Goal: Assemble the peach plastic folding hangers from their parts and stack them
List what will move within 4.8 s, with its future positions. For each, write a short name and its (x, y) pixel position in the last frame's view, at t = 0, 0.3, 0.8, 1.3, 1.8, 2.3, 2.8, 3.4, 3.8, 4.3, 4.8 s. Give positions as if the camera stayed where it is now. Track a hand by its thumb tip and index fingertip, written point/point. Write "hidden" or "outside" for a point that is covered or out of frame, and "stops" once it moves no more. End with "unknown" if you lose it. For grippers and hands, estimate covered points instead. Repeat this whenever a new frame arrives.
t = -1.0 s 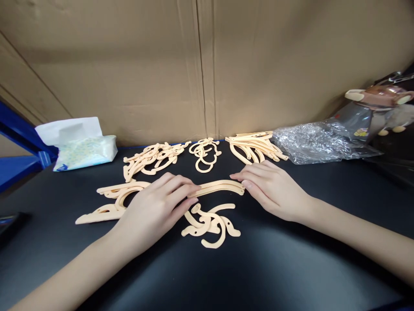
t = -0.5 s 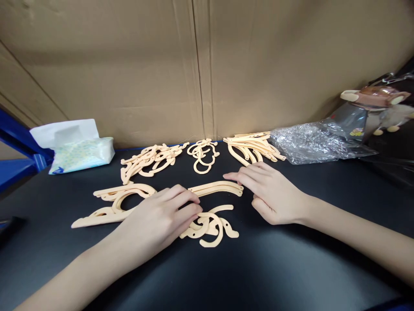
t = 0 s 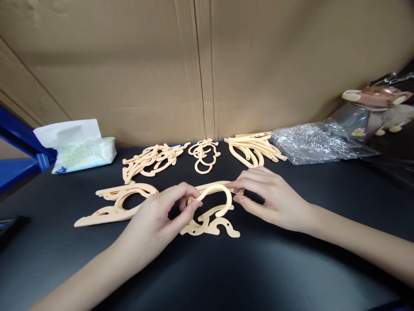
peach plastic hanger hook: (215, 187) (241, 217) (255, 167) (251, 167) (252, 169) (250, 164) (244, 172) (248, 169) (250, 170) (246, 171) (241, 185)
peach plastic hanger arm: (217, 190) (217, 190) (217, 190) (210, 191) (210, 198) (202, 205) (198, 209) (199, 215) (198, 215) (199, 214) (196, 227)
left hand: (198, 204)/(200, 206) (223, 230)/(227, 248) (191, 196)/(190, 193) (183, 197)/(186, 200) (195, 204)/(190, 204) (176, 212)/(176, 213) (180, 218)/(177, 217) (182, 221)/(177, 223) (180, 222)/(176, 225) (178, 223)/(175, 224) (197, 226)/(172, 228)
right hand: (237, 197)/(226, 193) (231, 234)/(222, 229) (243, 178)/(249, 184) (244, 170)/(255, 182) (244, 179)/(249, 184) (241, 171)/(242, 180) (235, 182)/(242, 190) (239, 179)/(237, 184) (239, 181)/(246, 190) (237, 181)/(239, 190) (232, 201)/(237, 203)

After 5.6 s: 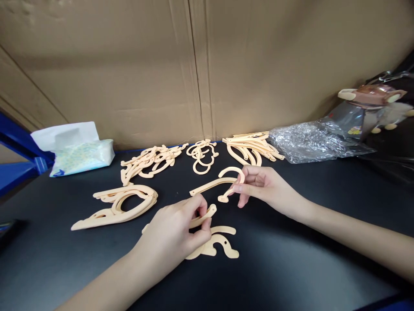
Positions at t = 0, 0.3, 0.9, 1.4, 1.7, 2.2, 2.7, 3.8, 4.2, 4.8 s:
peach plastic hanger hook: (241, 176) (236, 178) (233, 184) (233, 183) (232, 185) (232, 182) (234, 181) (231, 185) (230, 184) (186, 161)
peach plastic hanger arm: (193, 223) (192, 226) (193, 228) (194, 227) (196, 227) (195, 226) (198, 227) (201, 225) (198, 225) (172, 215)
left hand: (204, 220)/(202, 223) (202, 221)/(205, 219) (204, 221)/(205, 224) (204, 220)/(205, 223) (207, 224)/(207, 227) (208, 222)/(206, 225) (208, 221)/(207, 226) (208, 223)/(209, 222) (207, 220)/(218, 214) (191, 190)/(189, 184)
right hand: (230, 188)/(242, 191) (227, 189)/(237, 192) (224, 201)/(234, 201) (224, 197)/(238, 199) (223, 199)/(236, 200) (224, 192)/(238, 195) (224, 196)/(241, 194) (219, 198)/(236, 201) (219, 197)/(230, 201) (233, 186)/(230, 177)

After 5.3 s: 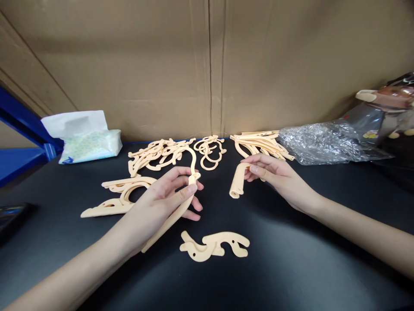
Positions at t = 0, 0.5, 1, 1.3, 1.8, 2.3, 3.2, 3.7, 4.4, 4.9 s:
peach plastic hanger hook: (193, 157) (206, 165) (207, 162) (214, 169) (222, 183) (222, 185) (220, 172) (251, 138) (269, 155) (281, 167)
peach plastic hanger arm: (170, 221) (174, 235) (179, 229) (182, 234) (179, 245) (184, 241) (196, 224) (212, 182) (221, 208) (236, 193)
peach plastic hanger arm: (239, 179) (276, 195) (244, 192) (241, 209) (227, 218) (224, 222) (242, 210) (257, 181) (298, 208) (295, 190)
left hand: (200, 184)/(197, 176) (212, 198)/(210, 188) (212, 191)/(216, 191) (217, 198)/(223, 204) (219, 214)/(230, 215) (220, 219)/(219, 225) (221, 207)/(224, 203) (200, 190)/(200, 187) (217, 209)/(218, 208) (191, 243)/(197, 221)
right hand: (249, 167)/(241, 164) (258, 160)/(254, 156) (242, 195)/(243, 192) (233, 215)/(233, 212) (232, 225)/(231, 225) (233, 225)/(232, 228) (231, 214)/(229, 212) (250, 176)/(252, 160) (233, 208)/(221, 199) (237, 198)/(229, 193)

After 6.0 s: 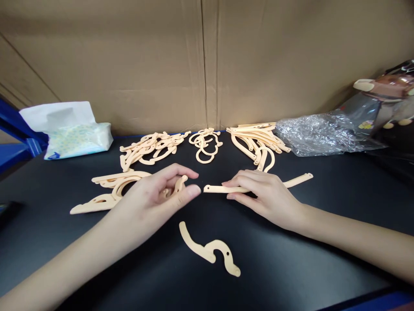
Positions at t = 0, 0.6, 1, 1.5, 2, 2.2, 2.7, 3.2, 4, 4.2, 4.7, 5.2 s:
peach plastic hanger hook: (272, 158) (269, 160) (268, 161) (264, 160) (264, 161) (263, 161) (261, 162) (254, 165) (257, 164) (256, 163) (253, 161) (251, 158)
peach plastic hanger arm: (233, 189) (230, 195) (231, 194) (228, 199) (228, 200) (229, 201) (229, 202) (229, 204) (224, 202) (216, 194) (214, 201) (215, 206)
peach plastic hanger arm: (291, 183) (289, 184) (289, 183) (286, 183) (284, 183) (284, 183) (282, 183) (282, 182) (284, 183) (286, 179) (290, 187) (292, 187)
notched peach hanger end piece: (179, 186) (188, 192) (192, 193) (196, 202) (197, 205) (198, 209) hidden hidden (193, 209) (178, 195) (184, 176) (200, 186)
left hand: (198, 185)/(196, 183) (190, 201)/(184, 205) (199, 199)/(190, 202) (206, 206)/(187, 211) (206, 208)/(189, 214) (206, 210)/(190, 217) (209, 212)/(191, 221) (206, 211)/(189, 218) (199, 204)/(187, 210) (182, 196)/(183, 198) (179, 185)/(187, 196) (200, 194)/(204, 171)
right hand: (229, 195)/(224, 190) (228, 200)/(224, 196) (229, 199)/(225, 195) (228, 204)/(224, 201) (228, 205)/(224, 202) (228, 206)/(223, 203) (228, 209)/(221, 206) (229, 210)/(220, 208) (227, 209)/(221, 200) (230, 204)/(228, 193) (228, 205)/(226, 180) (227, 209)/(223, 174)

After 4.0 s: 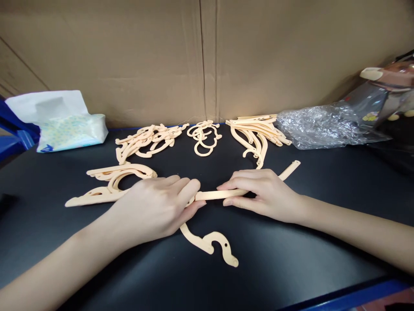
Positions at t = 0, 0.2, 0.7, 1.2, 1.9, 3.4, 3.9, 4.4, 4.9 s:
peach plastic hanger hook: (257, 155) (256, 154) (253, 152) (251, 150) (241, 152) (212, 181) (207, 179) (203, 178) (194, 192)
peach plastic hanger arm: (223, 194) (214, 187) (212, 193) (214, 198) (208, 192) (195, 199) (189, 196) (184, 194) (166, 212)
peach plastic hanger arm: (285, 175) (287, 171) (290, 179) (292, 178) (250, 187) (237, 188) (232, 189) (228, 189) (205, 211)
notched peach hanger end piece: (190, 201) (175, 187) (181, 168) (197, 178) (189, 180) (190, 178) hidden hidden hidden
notched peach hanger end piece: (207, 244) (207, 244) (207, 244) (207, 244) (207, 244) (207, 244) (205, 254) (235, 265) (256, 191)
left hand: (197, 196)/(184, 202) (178, 188)/(180, 191) (175, 178)/(184, 188) (197, 186)/(202, 163) (191, 190)/(202, 190) (188, 191)/(209, 182) (190, 184)/(198, 178) (187, 182)/(189, 184) (186, 183)/(197, 176)
right hand: (225, 202)/(219, 193) (228, 197)/(226, 186) (226, 198)/(225, 172) (226, 201)/(222, 167) (226, 192)/(224, 165) (229, 211)/(216, 210) (240, 280)/(220, 260) (235, 282)/(250, 267) (254, 201)/(263, 207)

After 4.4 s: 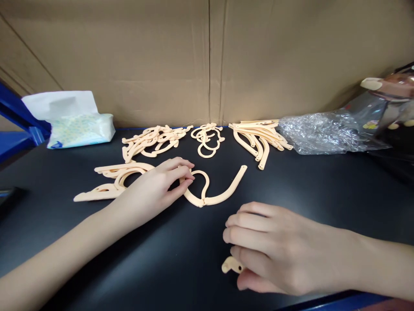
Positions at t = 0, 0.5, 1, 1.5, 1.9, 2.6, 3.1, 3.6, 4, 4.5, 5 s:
peach plastic hanger hook: (206, 179) (197, 192) (196, 188) (194, 185) (198, 171) (196, 169) (197, 171) (200, 172) (203, 172) (198, 179) (190, 183)
peach plastic hanger arm: (188, 194) (170, 210) (169, 187) (172, 182) (177, 169) (172, 167) (168, 164) (169, 163) (171, 165) (173, 188) (172, 189)
peach plastic hanger arm: (230, 190) (208, 211) (220, 199) (231, 205) (225, 206) (224, 204) (226, 206) (227, 209) (225, 205) (244, 188) (246, 197)
notched peach hanger end piece: hidden hidden (185, 178) (186, 175) (190, 160) (182, 159) (175, 158) (175, 160) (177, 161) (179, 183) (179, 185)
notched peach hanger end piece: (235, 264) (257, 193) (262, 191) (257, 197) (255, 199) (260, 197) (256, 202) (253, 208) (256, 202) (267, 151) (241, 182)
left hand: (191, 182)/(192, 184) (190, 183)/(200, 176) (226, 200)/(218, 199) (230, 204)/(224, 215) (233, 207)/(224, 213) (231, 204)/(221, 214) (231, 206)/(224, 217) (230, 209)/(229, 209) (230, 209)/(231, 209) (228, 208)/(240, 204) (230, 209)/(241, 203)
right hand: (235, 279)/(250, 266) (256, 202)/(264, 208) (259, 192)/(260, 195) (248, 202)/(248, 205) (247, 204)/(236, 203) (244, 207)/(237, 208) (242, 215)/(239, 215) (243, 218)/(241, 219) (250, 206)/(245, 205) (267, 167)/(259, 162) (261, 187)/(251, 180)

